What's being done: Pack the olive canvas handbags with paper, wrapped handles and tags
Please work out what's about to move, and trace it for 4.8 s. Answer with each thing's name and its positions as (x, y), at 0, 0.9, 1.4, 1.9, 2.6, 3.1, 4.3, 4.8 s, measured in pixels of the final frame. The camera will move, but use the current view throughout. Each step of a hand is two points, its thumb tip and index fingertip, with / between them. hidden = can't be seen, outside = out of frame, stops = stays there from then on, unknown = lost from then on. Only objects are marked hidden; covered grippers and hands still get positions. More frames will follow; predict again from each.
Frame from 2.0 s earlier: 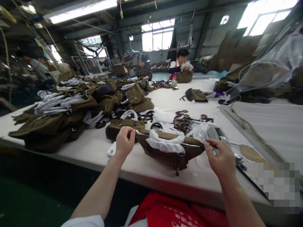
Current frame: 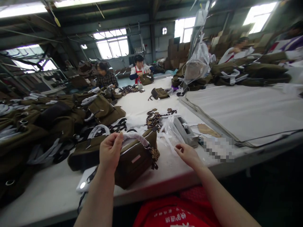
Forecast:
olive canvas handbag with wrapped handles and leopard charm: (135, 159) (133, 163) (128, 170) (130, 170) (134, 172) (136, 169) (139, 156) (136, 154)
white serrated wrapping strip: (170, 144) (142, 171) (119, 164) (113, 148) (116, 158) (124, 144) (124, 141) (122, 133)
left hand: (122, 134)/(122, 143) (112, 137)/(111, 133) (111, 142)/(116, 154) (106, 146)/(111, 159) (119, 147)/(121, 159) (124, 156)/(126, 164) (125, 135)/(128, 127) (126, 129)/(127, 123)
right hand: (176, 149)/(176, 149) (135, 163)/(130, 165) (125, 170)/(112, 173) (114, 151)/(122, 154) (111, 158)/(111, 161) (115, 133)/(125, 142) (203, 148)/(202, 155) (194, 161)/(197, 170)

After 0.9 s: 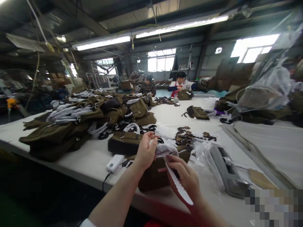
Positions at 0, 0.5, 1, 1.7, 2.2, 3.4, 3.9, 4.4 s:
olive canvas handbag with wrapped handles and leopard charm: (160, 170) (155, 174) (158, 174) (160, 178) (162, 177) (167, 166) (164, 163) (167, 169)
white serrated wrapping strip: (177, 182) (161, 163) (158, 146) (162, 156) (169, 148) (163, 145) (163, 138) (154, 157)
left hand: (157, 138)/(154, 134) (158, 142)/(157, 153) (157, 143)/(155, 155) (163, 148)/(160, 159) (166, 158)/(164, 166) (165, 140)/(169, 135) (168, 136)/(169, 131) (164, 162)/(157, 149)
right hand: (171, 170)/(167, 169) (167, 170)/(160, 166) (159, 149)/(164, 156) (168, 153)/(164, 156) (170, 136)/(174, 146) (261, 203)/(257, 212) (239, 213)/outside (225, 203)/(228, 204)

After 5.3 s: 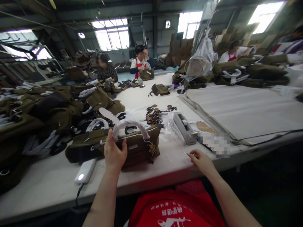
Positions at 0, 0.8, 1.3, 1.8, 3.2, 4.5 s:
white serrated wrapping strip: (113, 119) (111, 125) (116, 154) stops
thin clear tag string: (186, 152) (182, 157) (183, 153) (180, 170) (160, 159) (155, 163)
left hand: (125, 140)/(110, 130) (119, 146)/(103, 137) (173, 176)/(187, 164) (183, 173)/(184, 188) (142, 167)/(143, 163) (152, 158)/(151, 155)
right hand: (188, 154)/(190, 156) (186, 170)/(183, 169) (191, 187)/(187, 189) (189, 173)/(180, 165) (168, 157)/(166, 162) (158, 163)/(157, 169)

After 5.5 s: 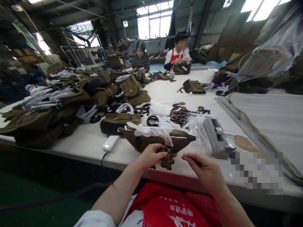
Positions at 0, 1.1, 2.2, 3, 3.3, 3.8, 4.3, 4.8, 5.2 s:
thin clear tag string: (180, 156) (173, 155) (173, 155) (170, 154) (169, 155) (172, 154) hidden hidden hidden
left hand: (169, 153)/(170, 151) (167, 149)/(168, 152) (168, 151)/(168, 154) (166, 151)/(167, 154) (168, 154)/(167, 152) (167, 151)/(166, 153) (165, 150)/(166, 152) (165, 149)/(167, 157) (167, 152)/(168, 153)
right hand: (185, 158)/(183, 157) (177, 158)/(173, 158) (177, 158)/(174, 160) (175, 157)/(171, 159) (173, 158)/(171, 161) (176, 157)/(174, 158) (173, 160)/(170, 160) (170, 157)/(166, 158) (171, 152)/(169, 159)

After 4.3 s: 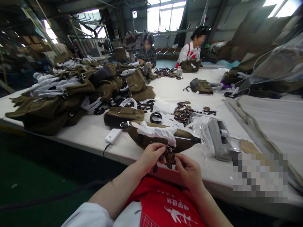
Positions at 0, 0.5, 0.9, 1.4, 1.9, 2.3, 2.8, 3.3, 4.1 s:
white serrated wrapping strip: (142, 128) (142, 128) (142, 128) (142, 128) (142, 128) (142, 128) (142, 128) (142, 128) (136, 148)
left hand: (168, 147)/(169, 149) (168, 147)/(169, 154) (169, 150)/(170, 151) (165, 146)/(167, 148) (164, 147)/(166, 148) (168, 151)/(171, 151) (168, 151)/(172, 152) (169, 153)/(170, 149) (185, 145)/(179, 148)
right hand: (175, 158)/(171, 158) (172, 154)/(168, 155) (173, 149)/(171, 156) (173, 149)/(173, 157) (173, 150)/(174, 157) (173, 150)/(175, 158) (172, 148)/(170, 149) (176, 148)/(174, 151) (194, 149)/(189, 152)

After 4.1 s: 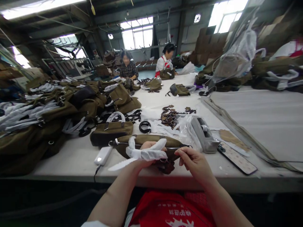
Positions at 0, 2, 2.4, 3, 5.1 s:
olive canvas handbag with wrapped handles and leopard charm: (151, 150) (148, 150) (148, 149) (148, 146) (148, 144)
white serrated wrapping strip: (125, 163) (122, 181) (128, 173) (135, 131) (135, 135)
left hand: (169, 149)/(166, 152) (170, 160)/(160, 158) (171, 150)/(164, 155) (121, 147)/(122, 144) (167, 176)/(168, 172)
right hand: (177, 150)/(175, 154) (168, 157)/(173, 166) (166, 154)/(170, 161) (169, 141)/(169, 130) (239, 134)/(235, 133)

